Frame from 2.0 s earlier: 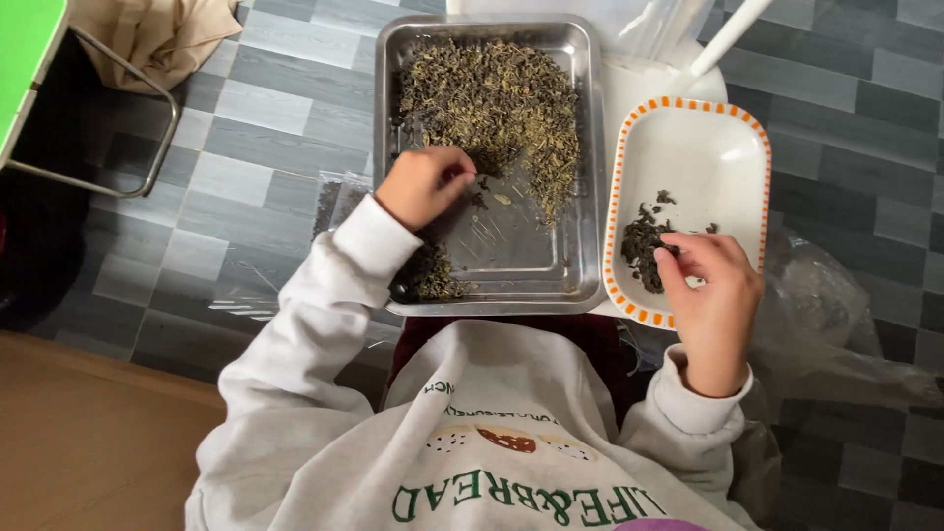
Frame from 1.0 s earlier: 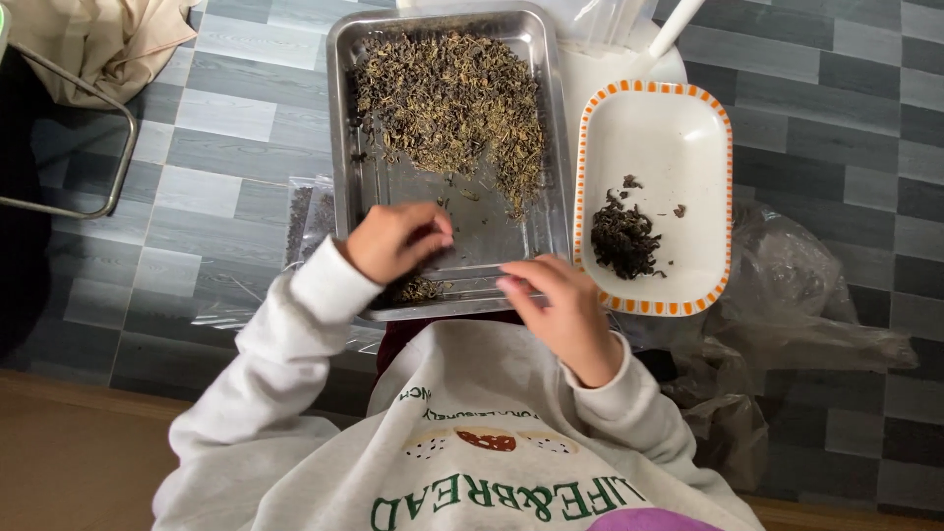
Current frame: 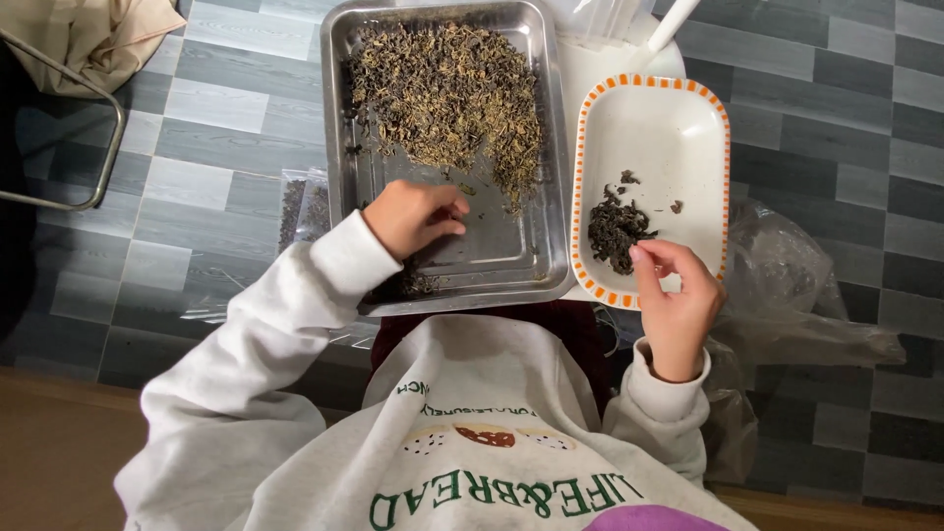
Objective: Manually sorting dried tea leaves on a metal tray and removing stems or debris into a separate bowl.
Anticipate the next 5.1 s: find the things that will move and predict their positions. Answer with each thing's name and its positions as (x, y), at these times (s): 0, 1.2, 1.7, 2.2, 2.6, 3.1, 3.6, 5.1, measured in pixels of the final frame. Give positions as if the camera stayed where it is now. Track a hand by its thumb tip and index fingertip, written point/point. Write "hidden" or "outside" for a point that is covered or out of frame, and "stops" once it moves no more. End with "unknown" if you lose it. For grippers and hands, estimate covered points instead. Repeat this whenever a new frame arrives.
left hand: (466, 229)/(463, 213) (606, 222)/(612, 202) (489, 164)/(508, 159) (442, 230)/(457, 217) (463, 290)/(466, 236) (452, 276)/(443, 214) (429, 155)/(421, 149) (474, 220)/(479, 205)
right hand: (637, 247)/(642, 245) (668, 256)/(665, 263) (696, 265)/(670, 279) (674, 265)/(654, 275) (661, 264)/(643, 277) (657, 266)/(639, 280) (652, 273)/(639, 289) (640, 289)/(628, 302)

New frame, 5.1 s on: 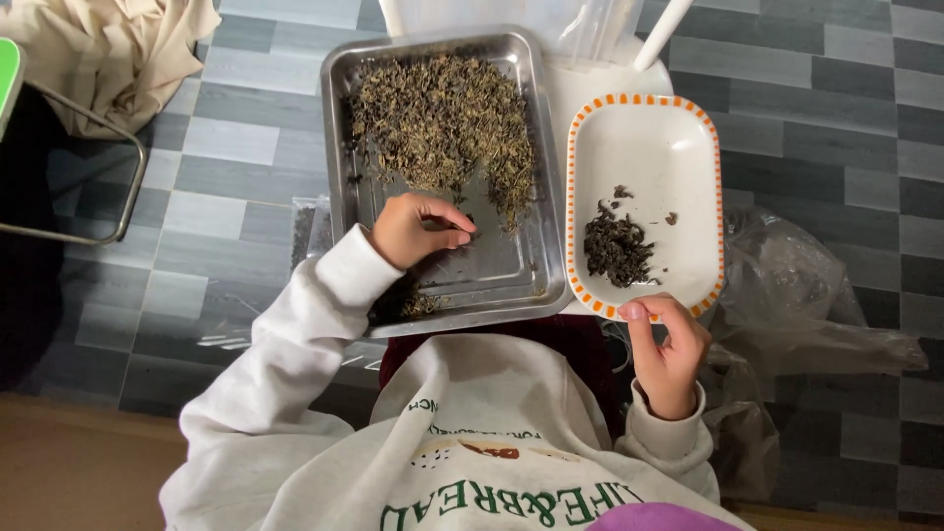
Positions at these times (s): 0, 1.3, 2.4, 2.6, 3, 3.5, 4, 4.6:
small clump of mixed tea leaves: (440, 224) (461, 257) stops
left hand: (470, 239)/(474, 224) (469, 251)/(469, 239) (480, 223)/(475, 215) (533, 234)/(528, 224) (608, 245)/(612, 235) (446, 267)/(440, 253) (464, 276)/(457, 264) (453, 231)/(448, 227)
right hand: (633, 300)/(622, 313) (514, 267)/(520, 256) (630, 262)/(630, 260) (655, 267)/(657, 267) (682, 277)/(680, 279) (667, 302)/(654, 330) (488, 291)/(494, 289) (474, 287)/(470, 276)

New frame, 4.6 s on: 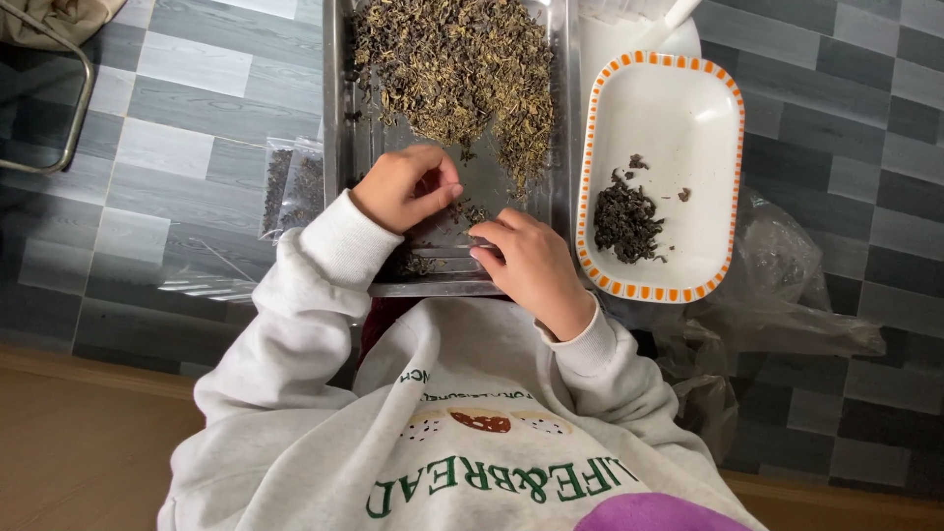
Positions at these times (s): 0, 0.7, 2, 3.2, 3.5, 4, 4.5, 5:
left hand: (460, 189)/(454, 184) (463, 198)/(456, 184) (462, 200)/(456, 191) (473, 210)/(467, 205) (464, 185)/(465, 181) (469, 213)/(464, 208) (467, 214)/(462, 213) (484, 178)/(481, 178)
right hand: (478, 252)/(475, 239) (483, 237)/(481, 230) (616, 217)/(616, 213) (490, 223)/(495, 212) (490, 214)/(491, 212) (522, 212)/(519, 213) (647, 226)/(634, 218) (723, 233)/(749, 212)

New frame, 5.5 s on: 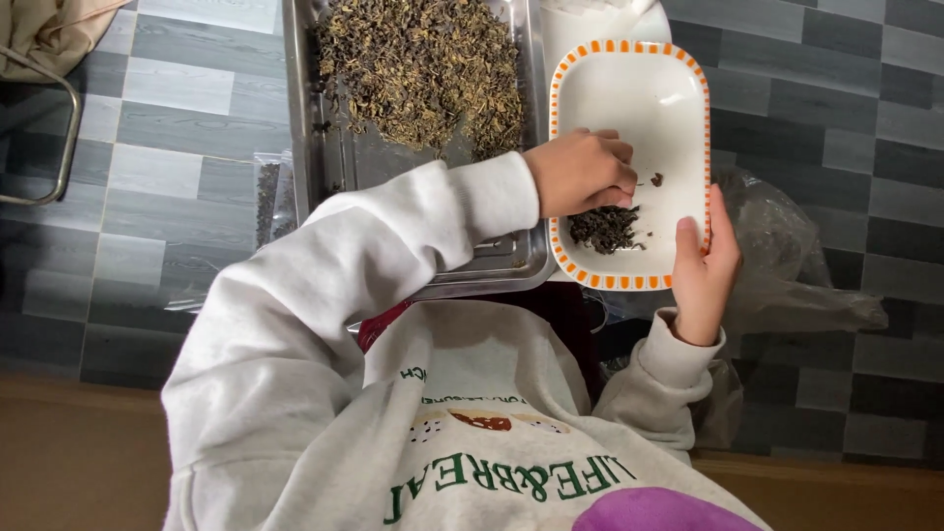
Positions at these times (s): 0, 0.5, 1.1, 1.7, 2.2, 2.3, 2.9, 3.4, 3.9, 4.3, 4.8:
small clump of mixed tea leaves: (429, 224) (429, 224) (429, 224) (429, 224) hidden hidden hidden (413, 245) hidden hidden hidden
left hand: (633, 199)/(626, 192) (597, 179)/(593, 174) (393, 187)/(391, 176) (435, 206)/(441, 203) (509, 216)/(508, 206) (555, 227)/(552, 215) (502, 262)/(518, 225) (426, 298)/(408, 217) (440, 313)/(444, 242) (421, 330)/(420, 253) (414, 310)/(427, 234)
right hand: (685, 222)/(717, 187) (692, 216)/(717, 186) (721, 217)/(727, 189) (722, 221)/(730, 197) (718, 222)/(723, 199) (716, 222)/(720, 198) (715, 230)/(724, 207) (710, 232)/(721, 209) (717, 236)/(730, 212) (707, 239)/(723, 212) (708, 238)/(723, 212)

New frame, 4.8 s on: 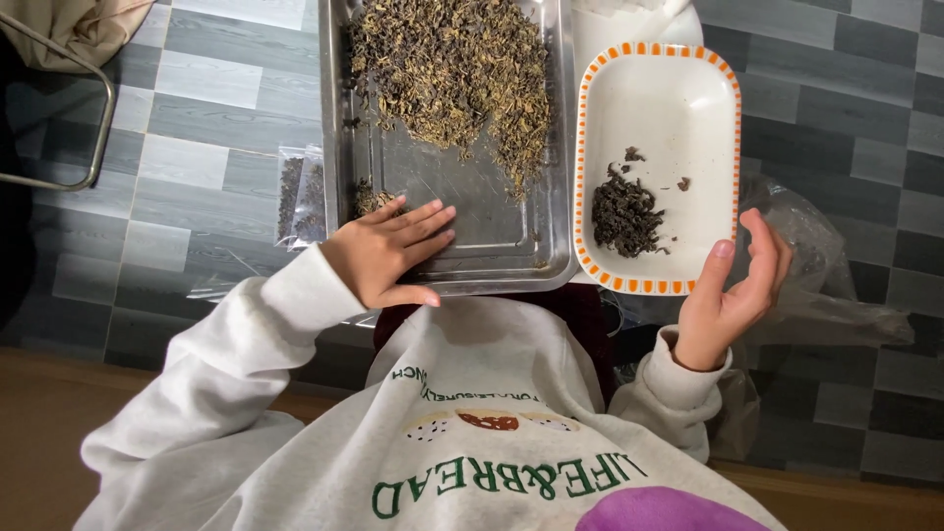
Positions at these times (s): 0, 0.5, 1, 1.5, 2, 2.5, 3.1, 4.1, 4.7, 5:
small clump of mixed tea leaves: hidden hidden hidden (452, 54) (463, 209) (465, 219) stops
left hand: (433, 305)/(447, 230) (437, 146)/(433, 108) (473, 101)/(480, 79) (460, 66)/(470, 51) (477, 220)/(485, 209) (460, 213)/(465, 191) (473, 241)/(470, 230) (517, 250)/(519, 240) (437, 221)/(439, 198) (443, 220)/(442, 208)
right hand: (733, 243)/(750, 218) (754, 252)/(769, 228) (749, 258)/(763, 233) (753, 262)/(766, 235) (708, 243)/(719, 214) (527, 243)/(531, 235) (526, 230)/(528, 225) (512, 250)/(510, 242) (644, 215)/(645, 201) (580, 225)/(576, 213)

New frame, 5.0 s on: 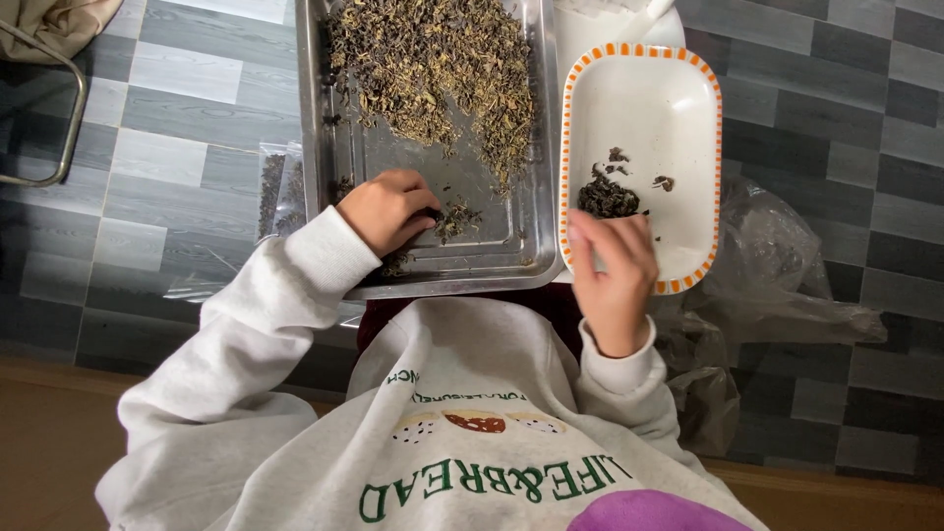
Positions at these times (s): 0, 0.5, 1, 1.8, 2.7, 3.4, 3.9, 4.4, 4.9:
left hand: (433, 220)/(432, 208) (438, 216)/(433, 209) (437, 216)/(431, 207) (534, 219)/(532, 212) (437, 222)/(434, 206) (442, 231)/(445, 209) (446, 220)/(445, 207) (444, 229)/(432, 218) (448, 215)/(444, 204)
right hand: (572, 227)/(568, 214) (469, 227)/(470, 210) (495, 231)/(495, 221) (717, 232)/(705, 218) (538, 248)/(547, 233) (522, 243)/(527, 236) (616, 226)/(620, 219) (643, 226)/(641, 222) (575, 230)/(573, 226)

